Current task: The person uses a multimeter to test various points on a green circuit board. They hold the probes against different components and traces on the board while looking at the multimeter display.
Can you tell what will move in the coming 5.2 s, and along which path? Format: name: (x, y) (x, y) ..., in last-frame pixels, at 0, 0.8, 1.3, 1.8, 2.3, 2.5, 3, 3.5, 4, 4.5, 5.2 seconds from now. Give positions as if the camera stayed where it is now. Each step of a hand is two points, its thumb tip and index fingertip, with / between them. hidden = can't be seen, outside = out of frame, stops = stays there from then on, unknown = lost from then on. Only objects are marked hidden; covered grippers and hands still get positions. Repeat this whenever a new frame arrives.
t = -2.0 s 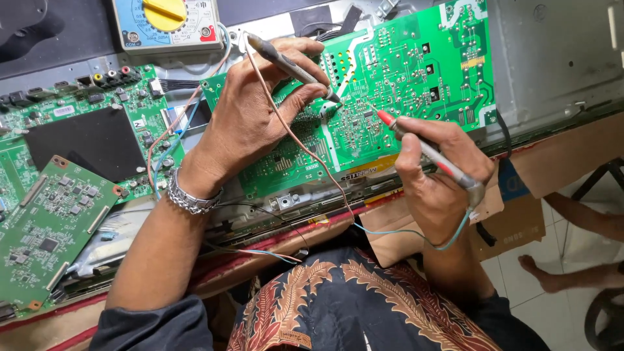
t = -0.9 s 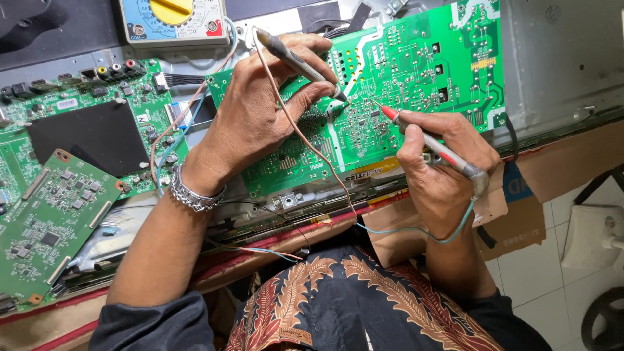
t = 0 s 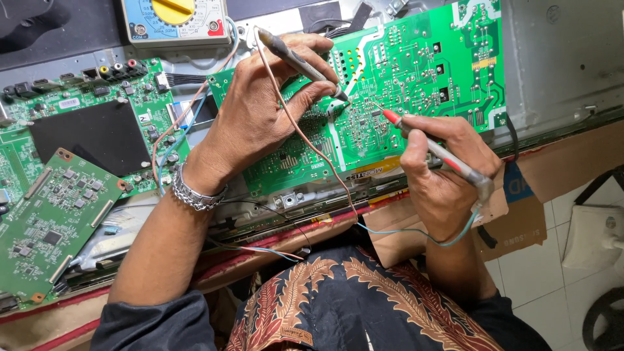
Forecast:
black-tipped multimeter probe: (303, 66) (326, 79) (420, 338) (429, 331) (394, 298) (407, 263) (408, 280) (404, 296) (370, 322) (337, 275) (419, 227)
red-tipped multimeter probe: (436, 149) (559, 281) (445, 324) (448, 329) (420, 288) (434, 257) (439, 285) (418, 300) (393, 335) (366, 286) (440, 241)
black power plug with cord: hidden hidden hidden hidden hidden hidden hidden outside (522, 58) (538, 101) (538, 101)
brown cardboard box flap: (408, 224) (408, 224) (408, 224) (408, 224) (445, 197) (451, 195) (454, 211) (453, 219) (432, 221) stops
yellow multimeter dial: (174, 7) (174, 7) (174, 7) (174, 7) (174, 7) (174, 7) (174, 7) (174, 7) (174, 7) (174, 7) outside
left hand: (333, 83)/(333, 82) (361, 79)/(360, 81) (415, 338)/(439, 304) (424, 310)/(422, 309) (406, 273)/(407, 255) (418, 261)/(410, 235) (411, 265)/(414, 249) (399, 268)/(407, 262) (377, 317)/(377, 282) (345, 251)/(341, 234) outside
right hand: (421, 129)/(409, 122) (566, 270)/(554, 260) (445, 333)/(449, 338) (443, 333)/(429, 319) (470, 247)/(449, 227) (472, 246)/(453, 224) (384, 204)/(381, 200) outside (524, 70)/(535, 57) (538, 109)/(588, 90) (461, 247)/(450, 221)

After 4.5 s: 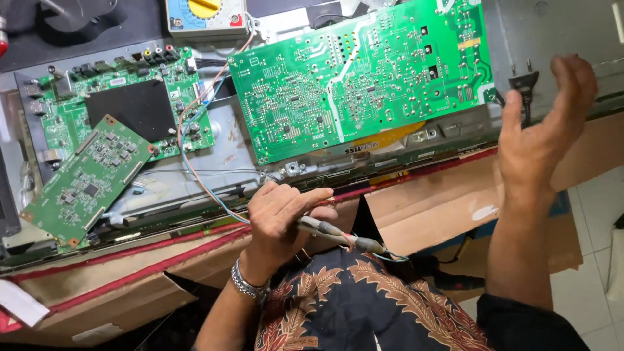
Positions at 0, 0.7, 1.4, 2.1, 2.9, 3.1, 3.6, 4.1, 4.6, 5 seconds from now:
black-tipped multimeter probe: (327, 230) (404, 191) (413, 190) (346, 117) (360, 124) (360, 122) (358, 124) (354, 123) (352, 120) (348, 100)
red-tipped multimeter probe: (353, 241) (423, 204) (428, 207) (483, 131) (464, 116) (461, 117) (460, 120) (457, 121) (459, 126) (459, 132)
left hand: (334, 209)/(331, 193) outside (278, 16)/outside (352, 125)/(363, 106) (377, 121)/(381, 110) (376, 120)/(380, 110) (367, 128)/(374, 112) (365, 128)/(370, 111) (359, 125)/(365, 104) (352, 113)/(363, 96)
right hand: (516, 88)/(554, 64) (441, 204)/(434, 186) (434, 219)/(421, 199) (484, 142)/(490, 133) (461, 106)/(452, 98) (457, 106)/(446, 100) (456, 112)/(445, 109) (454, 116)/(446, 110) (453, 122)/(449, 117) (467, 130)/(461, 123)

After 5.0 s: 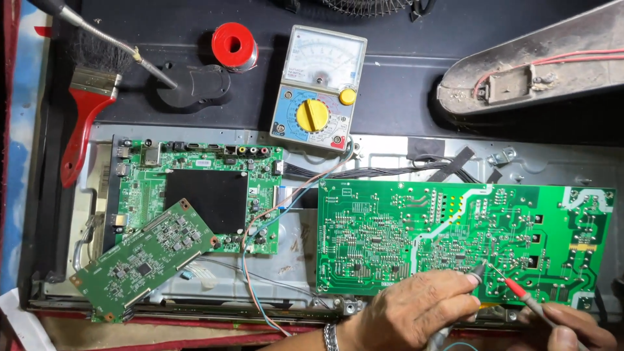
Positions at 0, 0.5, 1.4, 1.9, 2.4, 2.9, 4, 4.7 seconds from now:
black-tipped multimeter probe: (458, 300) (459, 293) (461, 292) (462, 292) (465, 294) (463, 314) (469, 334) (465, 333)
left hand: (465, 328)/(477, 301) (459, 314)/(476, 302) (470, 317)/(477, 303) (471, 317)/(477, 302) (467, 315)/(475, 302) (467, 337)/(483, 310) (484, 344)/(493, 328) (473, 344)/(486, 326)
right hand: (563, 328)/(553, 310) (555, 325)/(536, 324) (553, 325)/(532, 325) (553, 327)/(533, 324) (556, 336)/(539, 322) (549, 323)/(541, 309) (553, 318)/(535, 300) (553, 322)/(536, 304)

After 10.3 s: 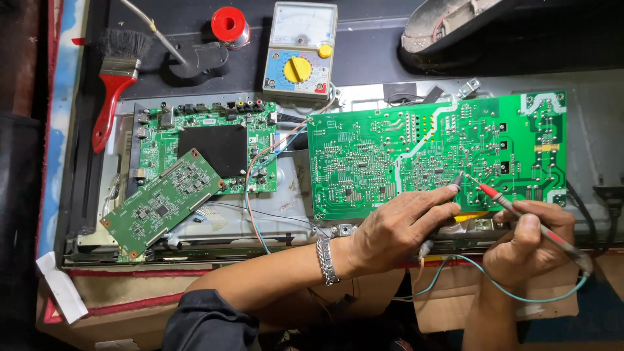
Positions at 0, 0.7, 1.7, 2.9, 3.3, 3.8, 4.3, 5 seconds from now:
black-tipped multimeter probe: (441, 214) (441, 212) (440, 211) (439, 202) stops
left hand: (445, 224)/(458, 207) (444, 226)/(457, 205) (443, 212)/(453, 203) (442, 206)/(451, 199) stops
right hand: (528, 220)/(521, 211) (526, 220)/(522, 212) (530, 222)/(529, 212) stops

